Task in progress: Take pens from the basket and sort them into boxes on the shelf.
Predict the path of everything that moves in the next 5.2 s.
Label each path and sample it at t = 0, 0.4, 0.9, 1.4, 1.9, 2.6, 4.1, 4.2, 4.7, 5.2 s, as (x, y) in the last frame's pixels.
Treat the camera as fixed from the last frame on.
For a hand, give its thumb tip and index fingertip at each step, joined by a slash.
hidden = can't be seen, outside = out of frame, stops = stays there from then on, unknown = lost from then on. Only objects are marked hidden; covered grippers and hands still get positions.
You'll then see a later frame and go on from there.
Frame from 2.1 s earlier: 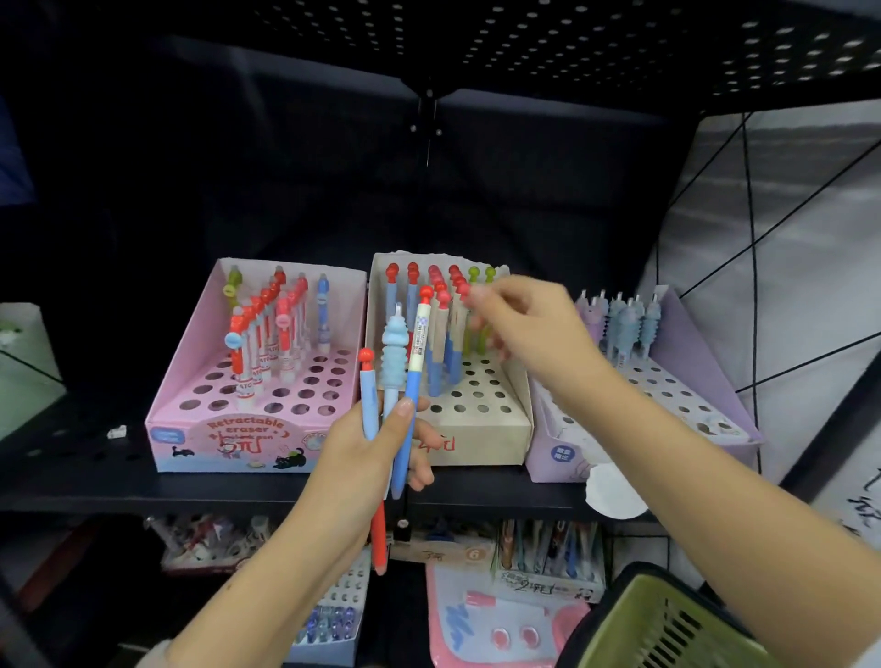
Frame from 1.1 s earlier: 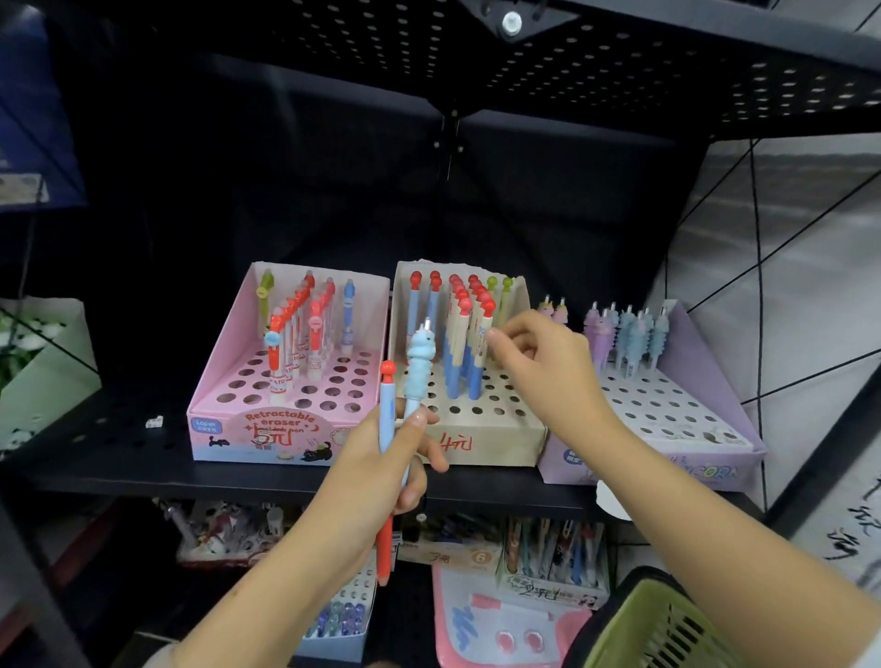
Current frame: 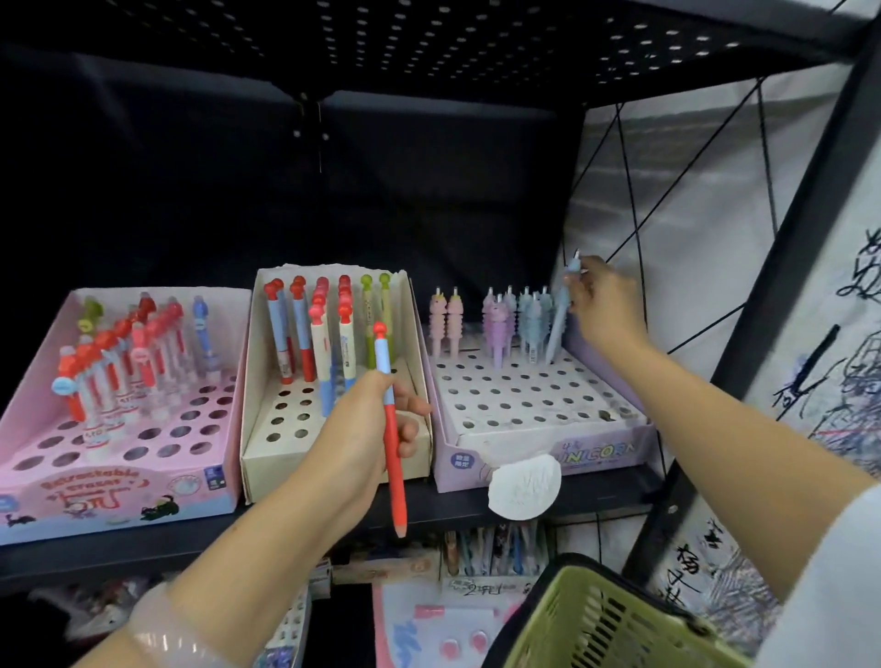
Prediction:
blue and red pen with red top: (390, 427) (395, 419) (402, 422) (391, 420) (292, 283) (284, 337) hidden hidden hidden hidden
left hand: (393, 375)/(409, 388) (393, 374)/(428, 376) (404, 392)/(436, 391) (386, 389)/(398, 388) (195, 403)/(212, 368) (182, 421)/(180, 382) outside outside outside outside
right hand: (571, 271)/(566, 270) (569, 269)/(566, 270) (557, 300)/(554, 308) (404, 343)/(394, 355) (289, 235)/(293, 229) (263, 292)/(278, 266) outside outside outside outside

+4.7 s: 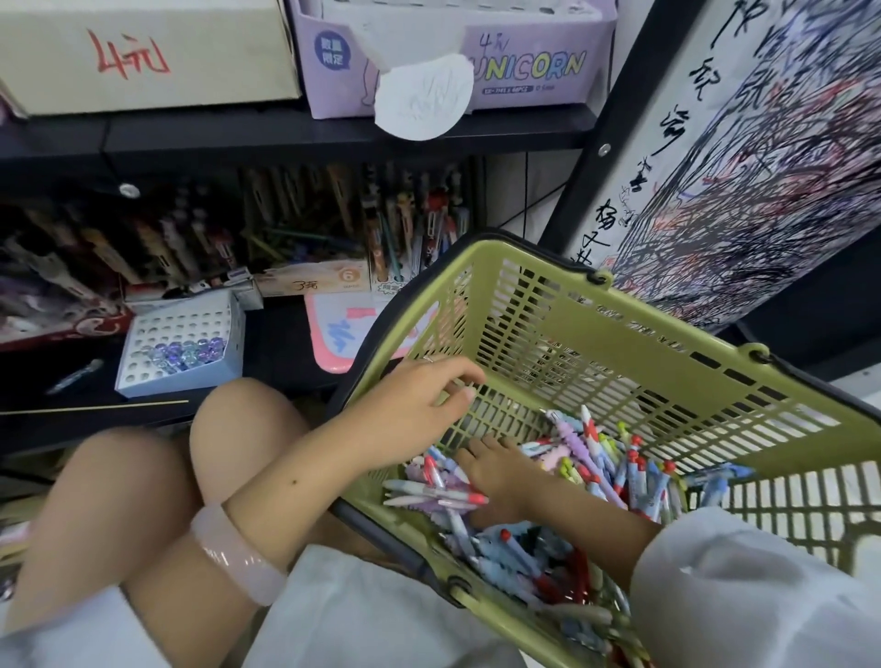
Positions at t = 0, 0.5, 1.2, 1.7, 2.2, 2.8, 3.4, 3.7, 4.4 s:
bunch of assorted pens: (454, 482) (443, 489) (529, 386) (521, 404) (534, 388) (408, 427) (405, 397) (388, 374) (128, 257)
blue eraser pen with red and white grip: hidden hidden hidden hidden hidden (496, 335) (487, 324) (477, 322) (381, 279)
white and blue pen with red top: hidden hidden (497, 391) (476, 363) (466, 362) (406, 327) (421, 335) (408, 321) (294, 245)
pink unicorn pen with yellow mane: hidden hidden (540, 380) (517, 366) (499, 363) (418, 318) (431, 329) (420, 312) (307, 240)
left hand: (476, 385)/(491, 378) (472, 376)/(493, 373) (547, 414)/(513, 335) (510, 407)/(513, 348) (500, 398)/(482, 372) (455, 322)/(465, 311) (481, 334)/(486, 302) (479, 325)/(481, 292) (375, 274)/(370, 226)
right hand: (461, 515)/(459, 457) (467, 500)/(470, 460) (509, 344)/(496, 331) (517, 314)/(506, 296) (625, 267)/(602, 265) (455, 373)/(449, 367) (478, 322)/(436, 311) (479, 303)/(445, 273) (384, 166)/(359, 195)

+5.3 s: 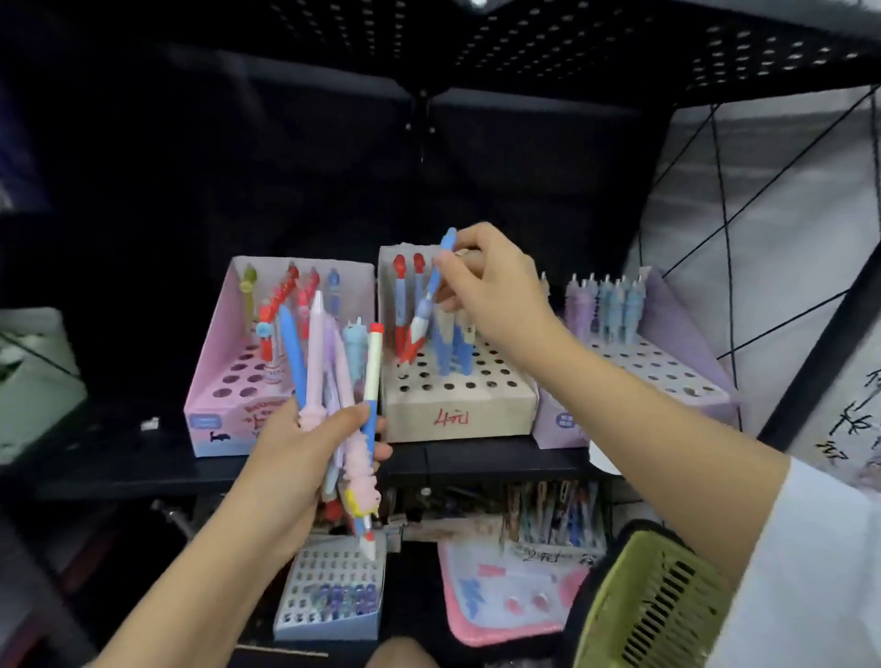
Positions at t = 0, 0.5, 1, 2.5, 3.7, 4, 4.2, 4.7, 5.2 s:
bunch of assorted pens: (335, 406) (168, 410) (167, 424) (240, 434) (328, 436) (344, 439) (410, 448) (517, 419) (527, 417)
blue eraser pen with red and white grip: (429, 295) (320, 280) (270, 324) hidden (298, 344) stops
white and blue pen with red top: (370, 399) (202, 386) (201, 405) (285, 399) (454, 332) stops
light blue unicorn pen: (354, 372) (167, 358) (167, 379) (252, 380) (349, 393) (371, 389) (439, 393) (663, 289) (654, 308)
pink unicorn pen with yellow mane: (352, 441) (197, 431) (197, 443) (264, 461) (356, 471) (373, 474) (430, 476) (542, 438) (550, 434)
purple unicorn pen: hidden hidden hidden hidden hidden hidden (407, 392) (531, 376) (536, 378)
blue eraser pen with red and white grip: hidden hidden hidden hidden hidden (371, 545) (415, 552) (530, 511) (543, 500)
white and blue pen with red top: (304, 399) (121, 406) (129, 429) (204, 431) (304, 437) (320, 437) (385, 437) (499, 405) (507, 400)
pink unicorn pen with yellow mane: (314, 393) (133, 395) (141, 420) (217, 422) (317, 430) (332, 433) (399, 434) (511, 400) (519, 397)
left hand: (363, 404)/(365, 403) (197, 395)/(196, 382) (201, 414)/(195, 420) (277, 423)/(278, 399) (368, 435)/(366, 424) (383, 437)/(385, 420) (443, 445)/(435, 429) (549, 416)/(538, 402) (556, 409)/(548, 399)
right hand: (437, 246)/(441, 251) (321, 216)/(330, 218) (265, 279)/(273, 275) (271, 355)/(276, 362) (450, 308)/(457, 311) (449, 327)/(463, 331) (421, 349)/(433, 357) (685, 240)/(682, 235) (664, 275)/(661, 265)

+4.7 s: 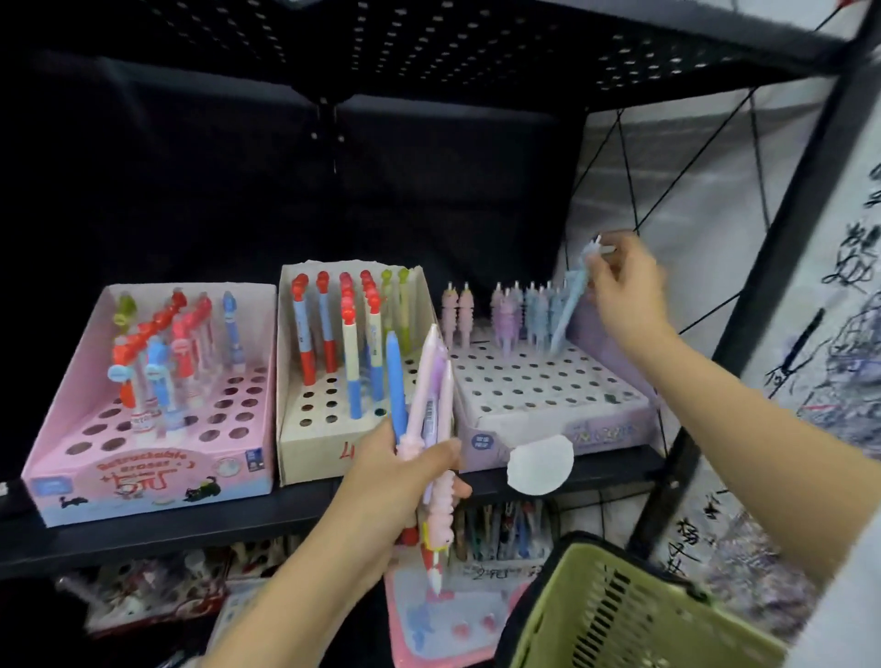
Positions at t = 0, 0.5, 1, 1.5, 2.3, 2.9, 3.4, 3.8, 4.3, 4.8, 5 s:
bunch of assorted pens: (421, 448) (435, 443) (407, 443) (396, 446) (380, 446) (383, 451) (384, 448) (408, 451) (396, 444) (399, 448) (375, 446)
light blue unicorn pen: (573, 296) (574, 314) stops
pink unicorn pen with yellow mane: (443, 468) (457, 461) (431, 462) (452, 458) (485, 304) (479, 314) stops
purple unicorn pen: (435, 399) (443, 401) (413, 404) (409, 413) (399, 414) (402, 415) (400, 410) (497, 309) (532, 301) (523, 313) (521, 323)
blue eraser pen with red and white grip: (434, 551) (452, 534) (433, 535) (430, 524) (384, 534) (392, 546) (398, 534) (427, 516) (423, 499) (433, 508) (415, 509)
white and blue pen with red top: (401, 434) (414, 426) (384, 430) (377, 439) (363, 441) (366, 446) (367, 441) (380, 437) (395, 431) (397, 432) (376, 435)
pink unicorn pen with yellow mane: (414, 427) (427, 422) (394, 420) (381, 422) (375, 434) (379, 438) (376, 431) (397, 426) (380, 425) (380, 431) (355, 431)
left hand: (455, 441)/(443, 428) (466, 432)/(458, 421) (436, 425)/(444, 420) (431, 417)/(439, 419) (412, 437)/(412, 439) (417, 444)/(420, 442) (417, 435)/(417, 433) (435, 418)/(434, 431) (427, 424)/(441, 424) (421, 420)/(444, 422) (392, 413)/(422, 414)
right hand: (591, 245)/(590, 239) (582, 279)/(581, 269) (536, 302)/(524, 277) (455, 455)/(431, 439) (483, 275)/(503, 279) (495, 297)/(502, 285) (443, 301)/(431, 309) (516, 260)/(504, 271) (537, 266)/(544, 266) (531, 287)/(541, 282) (531, 309)/(538, 299)

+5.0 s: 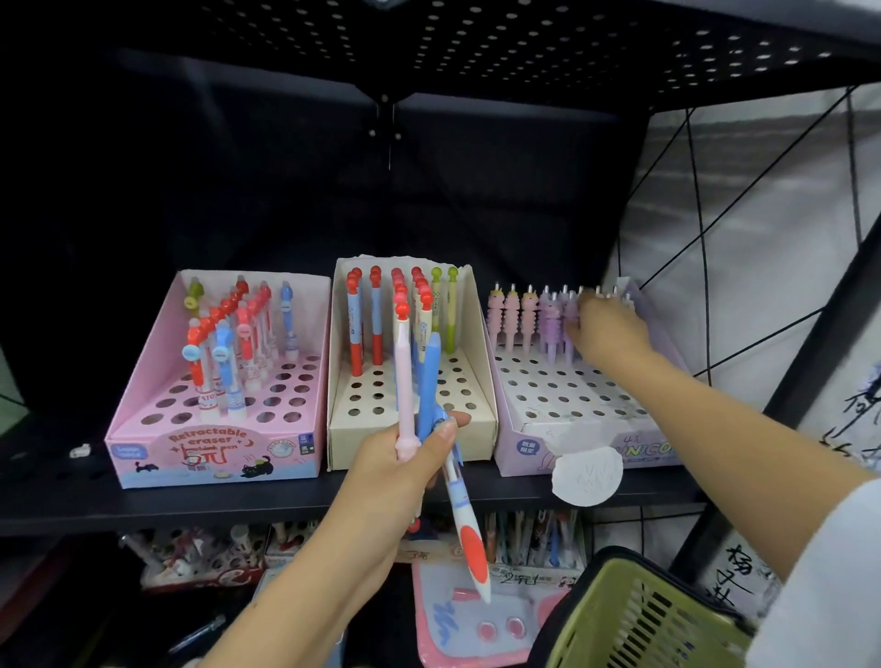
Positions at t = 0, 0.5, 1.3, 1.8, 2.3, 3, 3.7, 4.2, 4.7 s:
bunch of assorted pens: (424, 441) (382, 435) (223, 448) (108, 468) (120, 475) (138, 457) (133, 465) (136, 471) (153, 433)
blue eraser pen with red and white grip: (461, 507) (425, 504) (300, 310) (254, 319) (245, 356) (304, 296) (302, 321) (272, 302) (272, 302)
white and blue pen with red top: (425, 430) (381, 430) (230, 452) (112, 467) (126, 473) (142, 456) (137, 467) (137, 470) (148, 441)
pink unicorn pen with yellow mane: (406, 424) (361, 422) (204, 439) (82, 463) (97, 471) (119, 452) (116, 465) (118, 466) (141, 443)
left hand: (442, 410)/(472, 413) (421, 414)/(424, 406) (248, 413)/(256, 416) (130, 429)/(160, 429) (144, 439)/(169, 431) (168, 423)/(185, 424) (158, 438)/(181, 447) (165, 436)/(183, 434) (172, 418)/(183, 417)
right hand: (581, 314)/(589, 304) (414, 399)/(394, 423) (313, 240)/(319, 241) (249, 245)/(260, 250) (239, 315)/(253, 309) (298, 242)/(317, 238) (312, 284)/(316, 279) (208, 353)/(227, 353) (208, 332)/(214, 331)

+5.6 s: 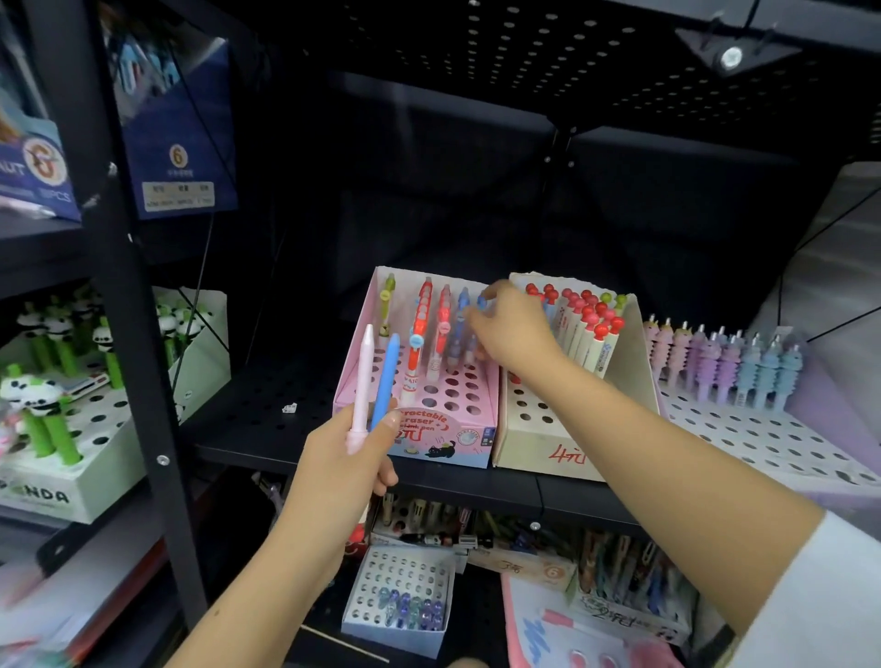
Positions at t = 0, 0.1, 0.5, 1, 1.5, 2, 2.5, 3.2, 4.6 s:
white and blue pen with red top: (376, 430) (375, 424) (412, 420) (600, 361) (613, 334) (601, 368) (582, 382) stops
pink unicorn pen with yellow mane: (359, 424) (358, 417) (389, 413) (484, 441) (496, 443) (501, 450) (595, 427) (689, 340) hidden
left hand: (393, 401)/(401, 399) (394, 395)/(400, 398) (415, 385)/(444, 383) (510, 414)/(535, 432) (500, 423)/(524, 435) (500, 426)/(520, 436) (591, 400)/(623, 411) (701, 467)/(709, 416) outside
right hand: (474, 303)/(478, 298) (474, 303)/(470, 299) (458, 416)/(426, 395) (594, 361)/(604, 364) (619, 317)/(632, 319) (600, 365)/(611, 367) (630, 478)/(586, 448) (695, 306)/(701, 317) outside

